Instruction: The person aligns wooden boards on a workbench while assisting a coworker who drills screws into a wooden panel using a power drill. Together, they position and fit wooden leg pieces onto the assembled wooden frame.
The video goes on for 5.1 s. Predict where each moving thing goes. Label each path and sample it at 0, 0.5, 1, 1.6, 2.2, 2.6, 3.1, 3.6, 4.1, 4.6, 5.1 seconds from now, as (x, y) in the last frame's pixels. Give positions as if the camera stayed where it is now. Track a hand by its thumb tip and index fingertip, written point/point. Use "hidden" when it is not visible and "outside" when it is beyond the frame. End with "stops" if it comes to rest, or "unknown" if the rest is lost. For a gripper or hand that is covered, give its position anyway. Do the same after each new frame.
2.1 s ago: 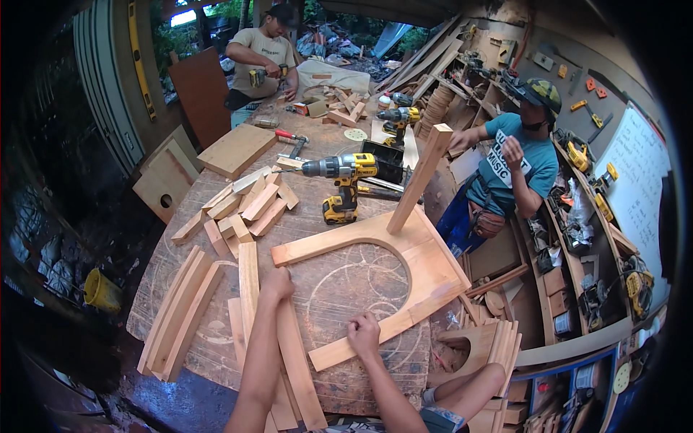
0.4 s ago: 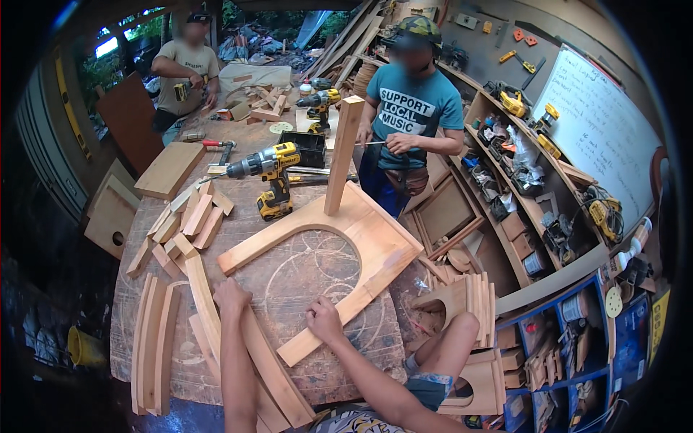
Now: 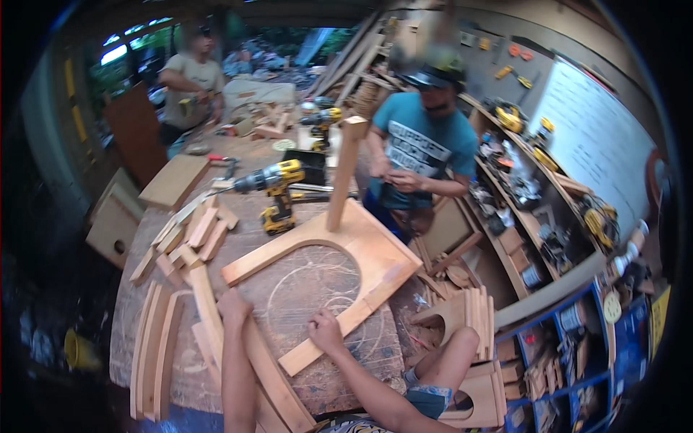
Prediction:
left hand: (247, 303)/(238, 299) (252, 301)/(243, 298) (253, 296)/(244, 294) (251, 295)/(247, 292) (254, 298)/(242, 294) (255, 298)/(243, 294) (254, 297)/(239, 296) (251, 298)/(237, 296) (253, 300)/(239, 292) (249, 301)/(238, 298) (233, 300)/(222, 300)

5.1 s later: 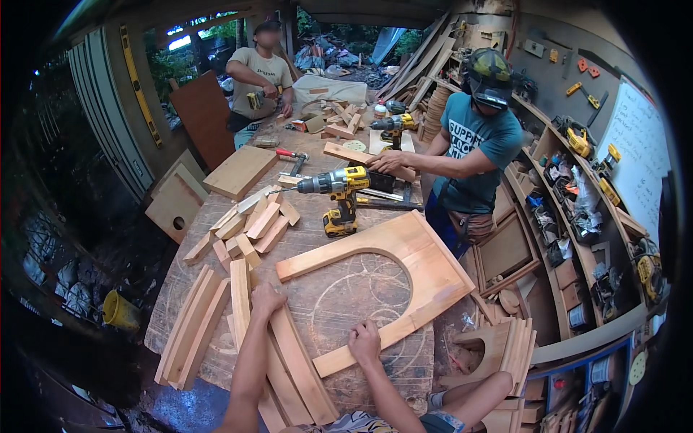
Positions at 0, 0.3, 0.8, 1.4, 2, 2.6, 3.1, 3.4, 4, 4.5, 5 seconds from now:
long, slightly curved wooden board: (296, 360) (297, 358) (296, 357) (285, 337) (283, 343) (292, 346) (287, 339) (287, 328) (290, 340) (292, 349) (291, 348)
left hand: (282, 294)/(271, 292) (283, 294)/(271, 291) (281, 291)/(274, 289) (276, 273)/(264, 270) (273, 261)/(265, 268) (285, 272)/(272, 268) (284, 270)/(278, 265) (281, 281)/(275, 275) (280, 273)/(275, 266) (291, 287)/(282, 270) (295, 282)/(288, 270)
right hand: (354, 329)/(353, 327) (353, 330)/(352, 328) (353, 329)/(351, 328) (351, 327)/(350, 325) (351, 330)/(352, 328) (347, 349)/(346, 348) (382, 392)/(379, 390) (380, 382)/(379, 379) (395, 386)/(395, 383) (397, 386)/(395, 381) (350, 386)/(352, 395)

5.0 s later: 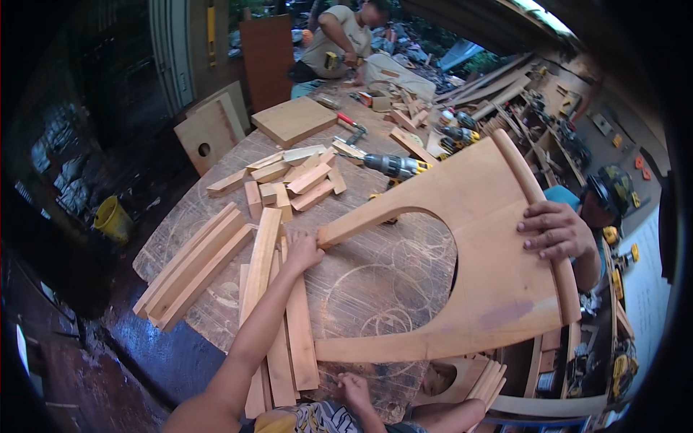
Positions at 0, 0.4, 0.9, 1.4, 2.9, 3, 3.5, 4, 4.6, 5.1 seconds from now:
left hand: (319, 251)/(315, 236) (321, 259)/(316, 244) (321, 258)/(317, 247) (325, 246)/(321, 238) (310, 247)/(309, 238) (310, 247)/(309, 237) (309, 243)/(310, 235) (314, 243)/(313, 236) (308, 231)/(307, 225) (311, 249)/(307, 239)
right hand: (339, 374)/(339, 384) (321, 371)/(321, 366) (314, 360)/(303, 353) (306, 362)/(306, 359) (289, 345)/(305, 324) (291, 346)/(304, 327) (295, 345)/(307, 331) (290, 339)/(317, 319) stops

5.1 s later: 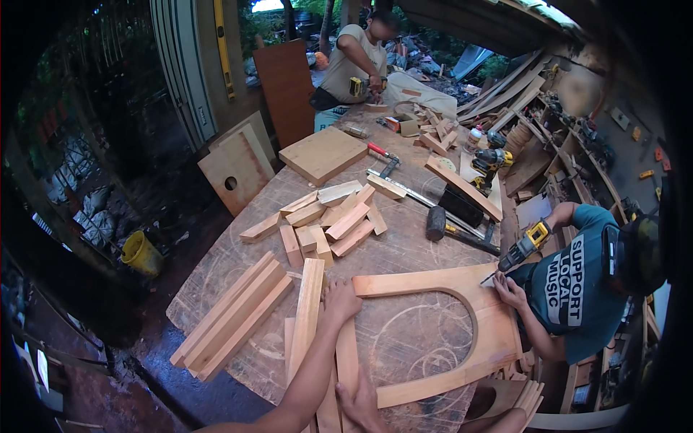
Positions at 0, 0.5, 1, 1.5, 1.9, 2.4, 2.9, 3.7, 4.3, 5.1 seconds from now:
right hand: (338, 384)/(363, 365) (342, 380)/(362, 363) (338, 384)/(357, 367) (333, 380)/(359, 369) (335, 379)/(359, 365) (336, 378)/(356, 362) (335, 379)/(353, 364) (340, 372)/(354, 362) stops

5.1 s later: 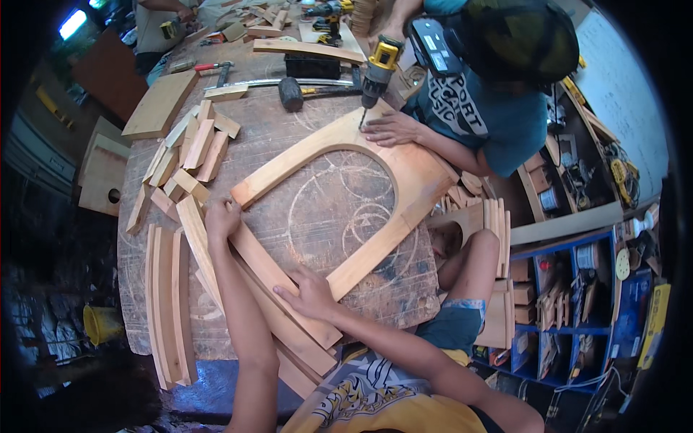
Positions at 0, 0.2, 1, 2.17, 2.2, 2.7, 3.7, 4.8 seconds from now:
right hand: (277, 286)/(287, 269) (275, 287)/(285, 269) (277, 287)/(287, 271) (277, 290)/(286, 272) (278, 289)/(287, 271) (273, 296)/(288, 268) (275, 297)/(293, 281) (275, 300)/(295, 284)

